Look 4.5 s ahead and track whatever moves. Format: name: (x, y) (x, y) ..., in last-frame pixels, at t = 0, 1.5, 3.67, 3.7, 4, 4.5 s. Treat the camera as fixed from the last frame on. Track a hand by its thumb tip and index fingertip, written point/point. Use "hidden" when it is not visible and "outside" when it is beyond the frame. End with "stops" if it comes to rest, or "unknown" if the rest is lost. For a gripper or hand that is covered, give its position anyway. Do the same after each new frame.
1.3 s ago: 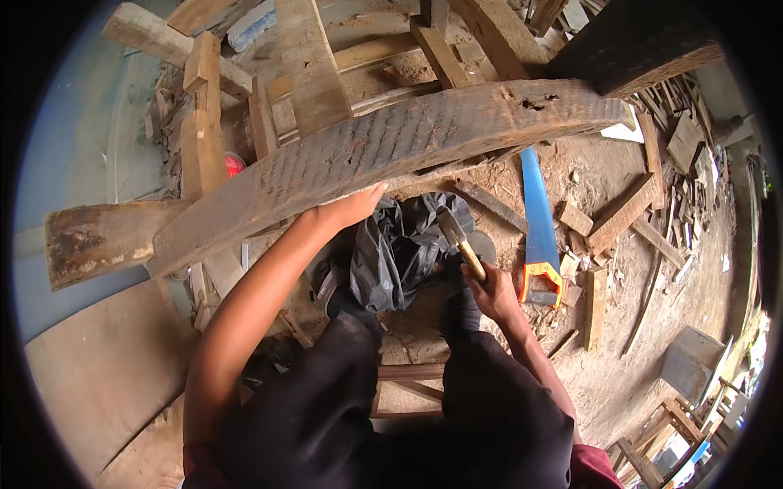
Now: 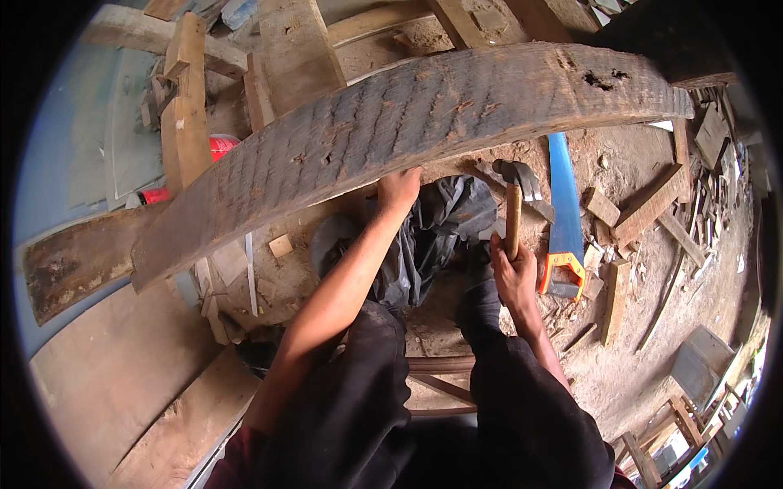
claw hammer with wooden handle: (513, 220) (486, 201) (505, 204) (506, 204) (501, 196) (498, 197)
right hand: (495, 236)/(498, 259) (477, 215)/(490, 215) (494, 222)/(506, 228) (497, 223)/(508, 230) (495, 216)/(505, 226) (493, 216)/(504, 223)

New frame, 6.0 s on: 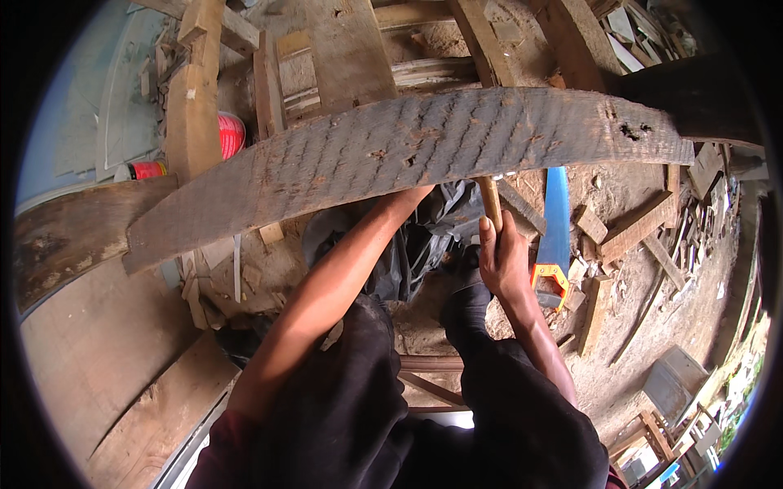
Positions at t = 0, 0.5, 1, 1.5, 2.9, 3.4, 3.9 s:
claw hammer with wooden handle: (492, 204) (487, 202) (494, 210) (496, 203) (497, 219) (500, 209) (493, 203)
left hand: (445, 153)/(444, 133) (446, 147)/(443, 124) (444, 151)/(439, 123) (445, 154)/(441, 125) (430, 158)/(421, 133) stops

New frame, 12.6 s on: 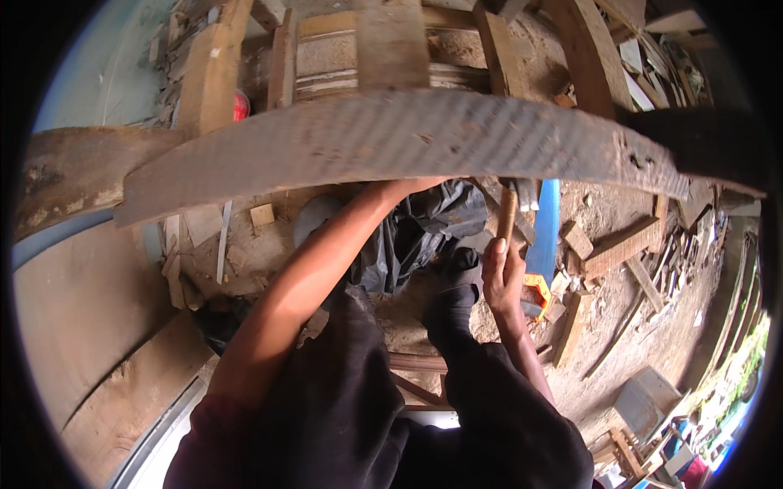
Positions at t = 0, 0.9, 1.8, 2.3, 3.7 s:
claw hammer with wooden handle: (507, 220) (515, 238) (514, 210) (507, 221) (523, 208)
right hand: (499, 241)/(490, 256) (507, 259)/(491, 276) (506, 234)/(519, 243) (506, 244)/(518, 252) (518, 234)/(522, 249)

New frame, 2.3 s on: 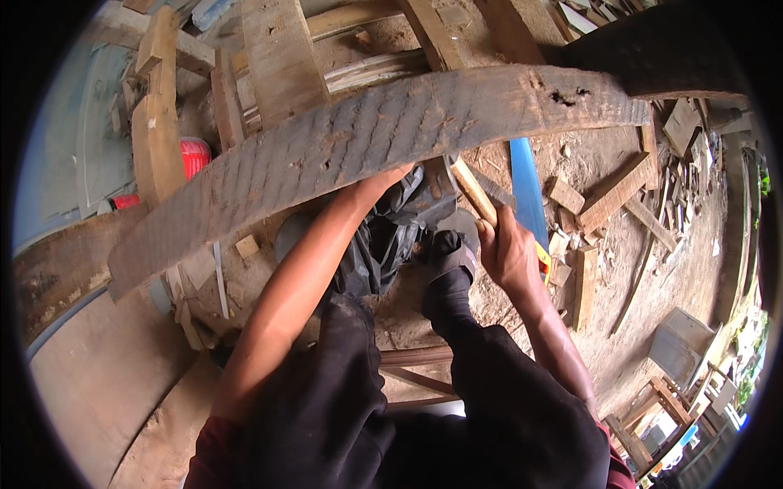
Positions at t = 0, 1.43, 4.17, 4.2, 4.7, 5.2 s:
claw hammer with wooden handle: (475, 193) (489, 176) (454, 198) (454, 196) (445, 194) (470, 211)
right hand: (479, 218)/(495, 222) (490, 204)/(500, 218) (457, 213)/(457, 229) (456, 211)/(457, 227) (445, 208)/(454, 216) (451, 223)/(450, 221)

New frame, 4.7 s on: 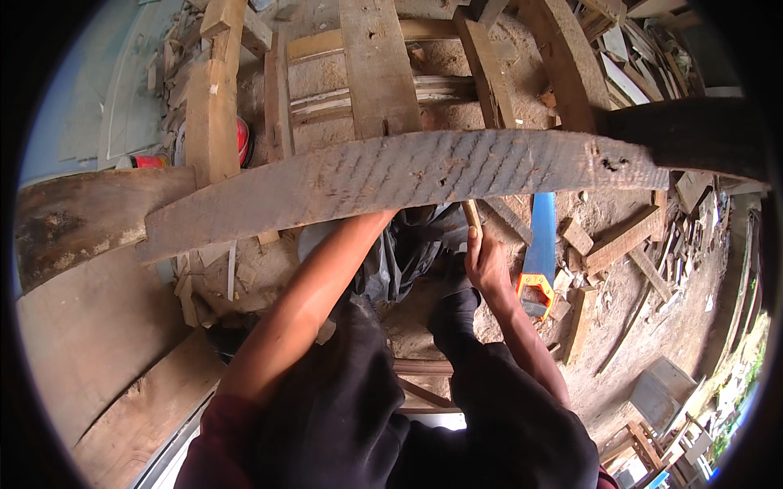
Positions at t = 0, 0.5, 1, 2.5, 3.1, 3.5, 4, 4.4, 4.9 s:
claw hammer with wooden handle: (472, 218) (494, 238) (491, 235) (514, 223) (491, 231) (495, 230) (478, 238) (463, 242) (466, 239)
short weathered wood piece with nail: hidden hidden hidden (428, 228) (428, 260) (424, 259) (411, 261) (418, 263) (426, 268)
right hand: (470, 231)/(476, 240) (475, 246)/(473, 244) (487, 249)/(485, 251) (503, 242)/(486, 255) (476, 235)/(465, 243) (477, 237)/(471, 241) (465, 242)/(461, 256) (445, 249)/(442, 254) (448, 250)/(451, 264)

